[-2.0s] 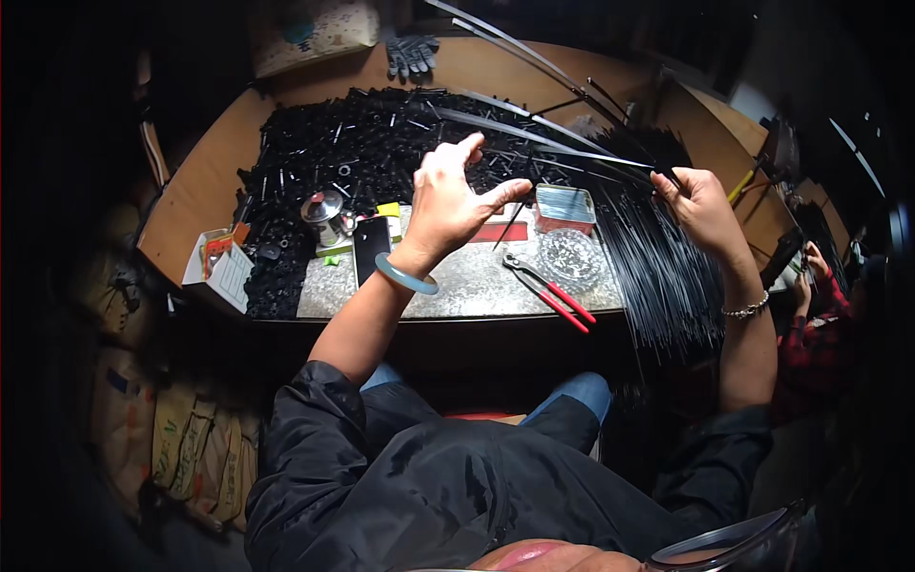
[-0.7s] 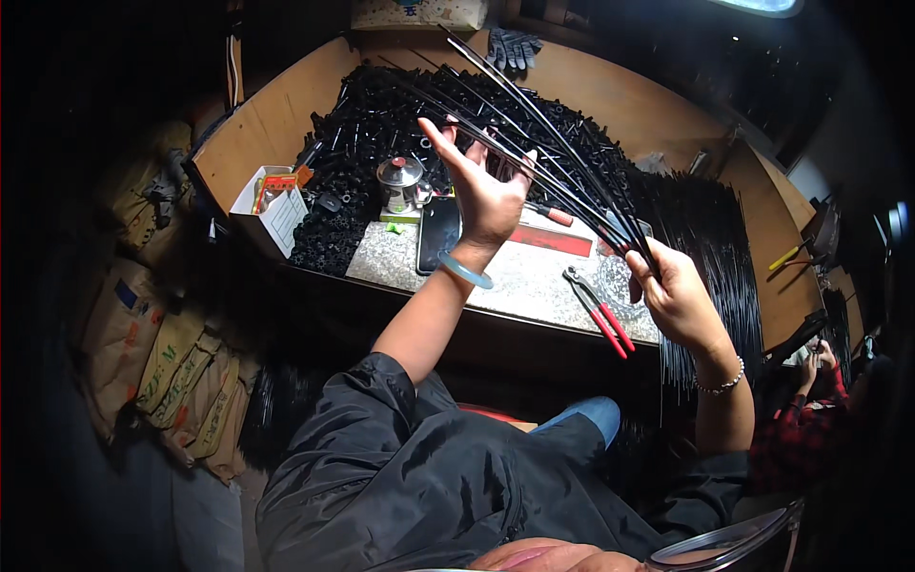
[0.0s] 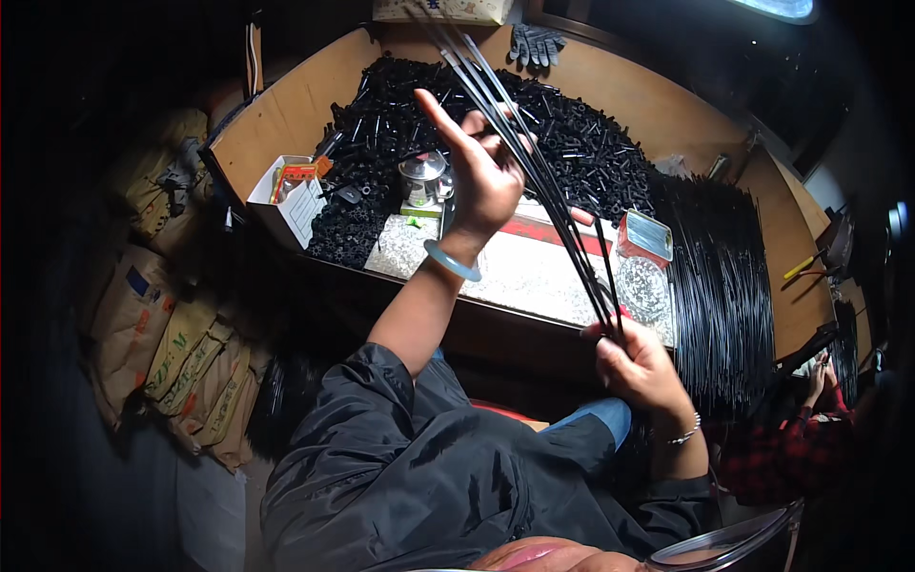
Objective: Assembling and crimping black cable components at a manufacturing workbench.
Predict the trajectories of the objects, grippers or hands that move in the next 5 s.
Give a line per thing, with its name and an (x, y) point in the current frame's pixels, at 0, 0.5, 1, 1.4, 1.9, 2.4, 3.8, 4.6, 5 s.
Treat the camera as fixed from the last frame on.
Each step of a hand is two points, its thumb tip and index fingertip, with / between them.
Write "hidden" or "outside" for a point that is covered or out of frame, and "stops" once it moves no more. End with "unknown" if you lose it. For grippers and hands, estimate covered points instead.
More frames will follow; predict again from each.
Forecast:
bundle of black ribs: (550, 193) (575, 218) (544, 225) (529, 195) (532, 184) (536, 179) (592, 201) (512, 180) (501, 187)
single black rib: hidden hidden hidden hidden hidden hidden hidden (694, 352) (734, 357)
left hand: (526, 141)/(427, 93) (557, 222)/(501, 150) (513, 156)/(518, 142) (515, 174)/(523, 155) (529, 170)/(520, 145) (538, 162)/(520, 129) (600, 206)/(608, 169) (528, 155)/(540, 141) (509, 146)/(520, 140)
right hand: (606, 338)/(593, 334) (599, 366)/(589, 353) (622, 390)/(606, 390) (662, 388)/(647, 399) (700, 408)/(690, 422) (738, 423)/(728, 435) (665, 356)/(645, 355) (720, 290)/(703, 301) (774, 266)/(759, 273)

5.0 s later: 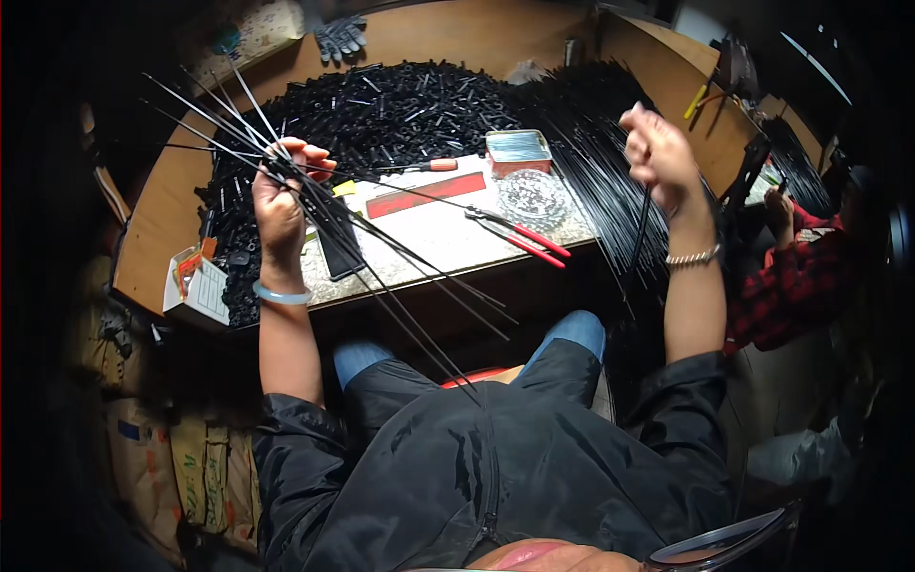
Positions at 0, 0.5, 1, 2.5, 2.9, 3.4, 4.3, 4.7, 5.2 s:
bundle of black ribs: (307, 193) (328, 179) (360, 182) (431, 96) (517, 96) (447, 177) (409, 210) (425, 214) (429, 219)
single black rib: (643, 214) (627, 218) (585, 166) (404, 225) (364, 209) (429, 220) hidden hidden hidden
left hand: (294, 156)/(301, 145) (334, 162)/(336, 144) (370, 164)/(365, 146) (414, 195)/(408, 185) (376, 175)/(371, 156) (445, 189)/(440, 138) (413, 198)/(422, 167) (423, 217)/(436, 177) (445, 215)/(455, 195)
right hand: (635, 103)/(623, 119) (601, 168)/(596, 183) (576, 206)/(556, 208) (503, 58)/(481, 84) (539, 105)/(529, 129) (466, 200)/(453, 206) (481, 283)/(460, 284) (513, 287)/(488, 273) (516, 298)/(489, 304)

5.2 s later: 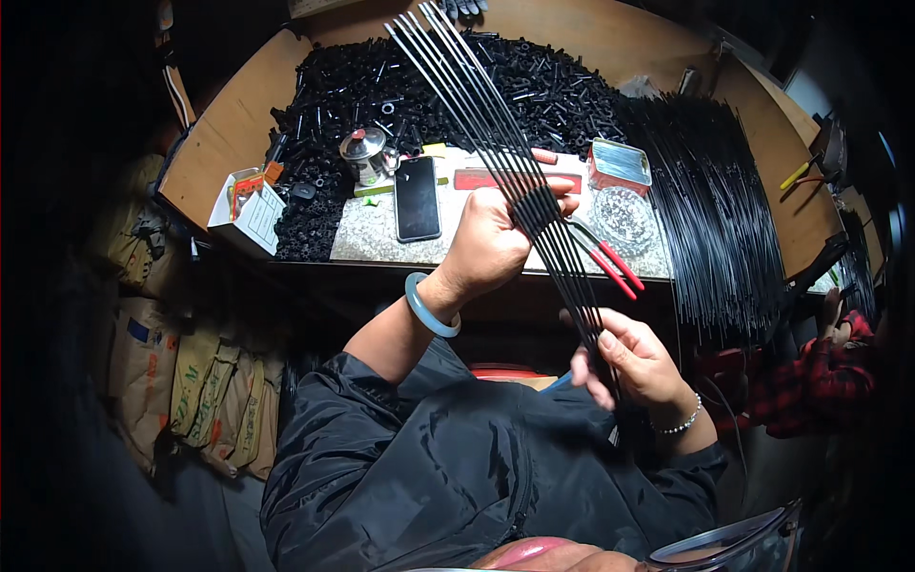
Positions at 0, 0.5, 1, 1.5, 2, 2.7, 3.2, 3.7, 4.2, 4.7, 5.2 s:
bundle of black ribs: (540, 217) (550, 227) (521, 251) (523, 266) (522, 268) (517, 267) (525, 274) stops
thin metal wire: hidden hidden hidden hidden hidden hidden hidden (528, 169) (522, 171) (517, 171) (509, 173)
left hand: (559, 219)/(574, 202) (520, 173)/(534, 158) (534, 274)/(555, 237) (523, 286)/(566, 279) (522, 282)/(564, 280) (527, 288)/(562, 280) (527, 284)/(566, 280) stops
right hand: (603, 328)/(572, 323) (580, 330)/(571, 330) (540, 308)/(537, 306) (611, 206)/(614, 202) (522, 198)/(533, 203) (606, 168)/(609, 164) (617, 171)/(620, 168) (554, 163)/(557, 162) (552, 166)/(557, 166) (549, 166)/(553, 167) (542, 167)/(542, 166)

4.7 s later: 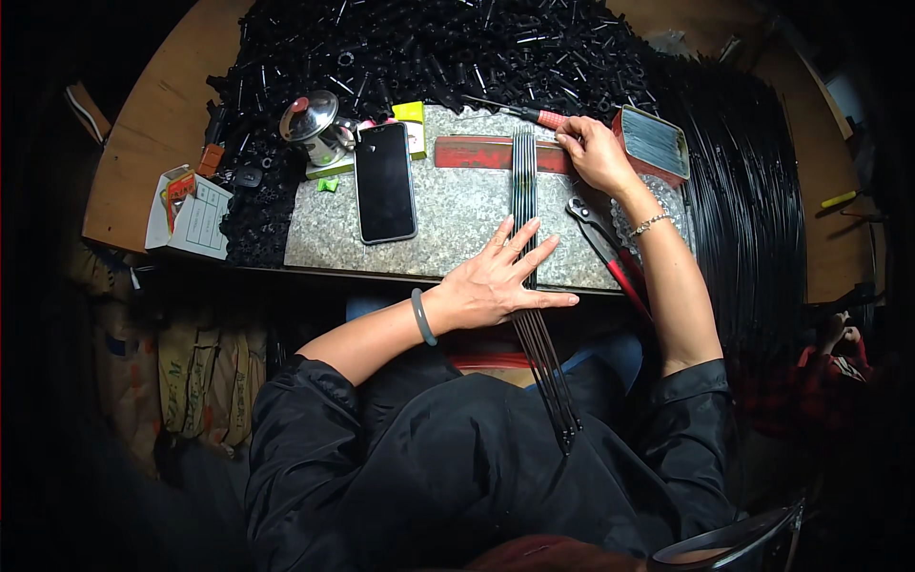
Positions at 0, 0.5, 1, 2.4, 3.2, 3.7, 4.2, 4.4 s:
thin metal wire: hidden hidden hidden hidden hidden (590, 118) (512, 136) (513, 136)
right hand: (562, 135)/(568, 136) (554, 136)/(553, 133) (548, 135)/(547, 132) (546, 133)/(538, 126) (640, 142)/(644, 138) (606, 113)/(608, 111) (543, 130)/(545, 131) (542, 130)/(543, 130)

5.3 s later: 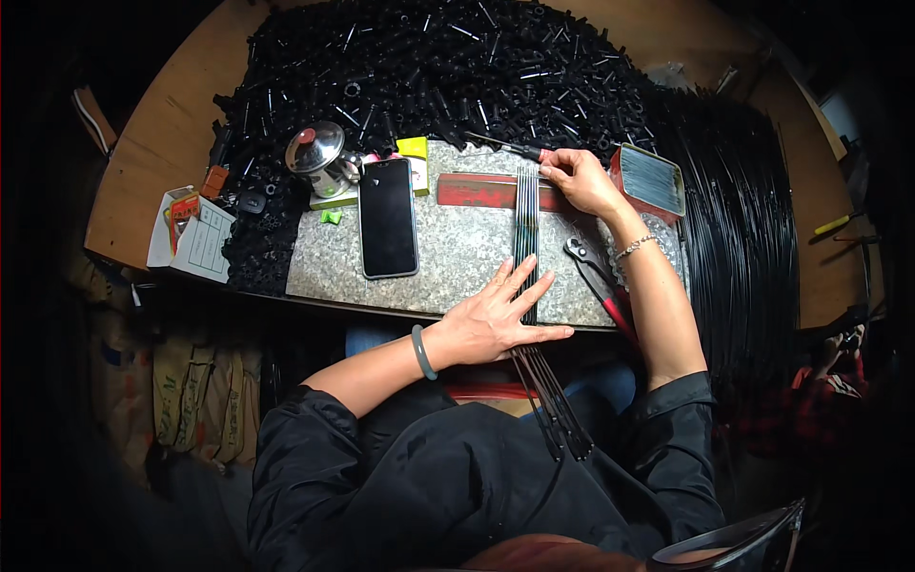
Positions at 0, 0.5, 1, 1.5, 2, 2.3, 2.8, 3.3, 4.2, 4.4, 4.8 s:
bundle of black ribs: hidden (527, 315) (526, 315) (528, 316) (531, 321) (537, 335) (544, 354) (544, 346) (538, 336) (534, 328) (532, 303)
thin metal wire: (506, 182) (506, 182) (506, 182) (506, 182) (517, 193) (522, 205) (534, 215) (531, 212) (525, 213) (523, 209) (516, 194)
thin metal wire: (512, 176) (515, 175) (522, 176) (524, 176) (531, 182) (529, 188) (538, 195) (535, 193) (533, 193) (531, 191) (526, 180)
thin metal wire: hidden hidden hidden hidden hidden (679, 278) (621, 418) (614, 410) (580, 421) (579, 419) (587, 362)
right hand: (543, 168)/(547, 171) (543, 169)/(544, 167) (542, 171)/(535, 166) (592, 149)/(595, 139) (666, 171)/(670, 168) (694, 274)/(688, 268) (635, 421)/(641, 423) (630, 415)/(638, 414) (599, 429)/(602, 424) (594, 428)/(600, 422) (563, 437)/(632, 354)

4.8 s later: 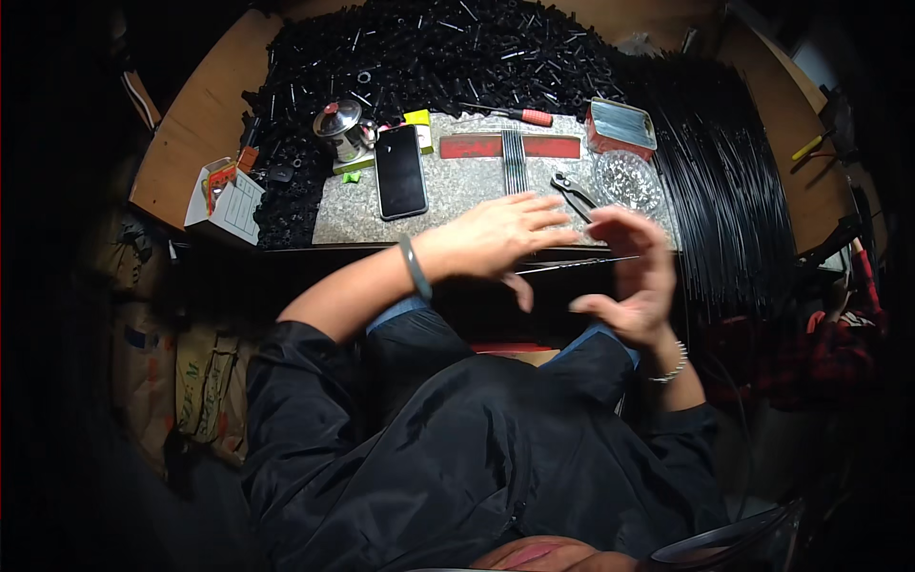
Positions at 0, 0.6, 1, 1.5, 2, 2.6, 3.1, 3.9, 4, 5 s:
bundle of black ribs: (522, 214) (649, 301) (518, 284) (564, 307) (572, 331) (547, 333) (553, 328) (549, 350) (548, 352) (527, 383)
thin metal wire: (500, 137) hidden hidden hidden (564, 261) (566, 272) (579, 271) (573, 281) (572, 283) (556, 287)
thin metal wire: (510, 132) hidden hidden hidden (559, 248) (559, 260) (571, 261) (555, 266) (554, 267) (559, 278)
thin metal wire: (579, 265) (794, 359) hidden hidden hidden hidden hidden (644, 493) (644, 500) hidden
black plastic sleeve fittings: hidden hidden hidden hidden hidden hidden (513, 80) (475, 209) (474, 215) (480, 254)
left hand: (527, 286)/(567, 232) (554, 294)/(560, 236) (533, 283)/(517, 290) (603, 295)/(605, 228) (571, 433)/(637, 317) (440, 106)/(442, 106) (525, 91)/(520, 86) (503, 200)/(505, 209) (503, 210)/(508, 218) (506, 256)/(519, 261)
right hand: (561, 309)/(602, 216) (718, 308)/(686, 310) (565, 368)/(593, 322) (512, 323)/(507, 322) (553, 285)/(531, 287) (554, 274)/(533, 287) (567, 267)/(545, 280) (558, 288)/(539, 290) (558, 292)/(539, 293) (538, 309)/(529, 311)

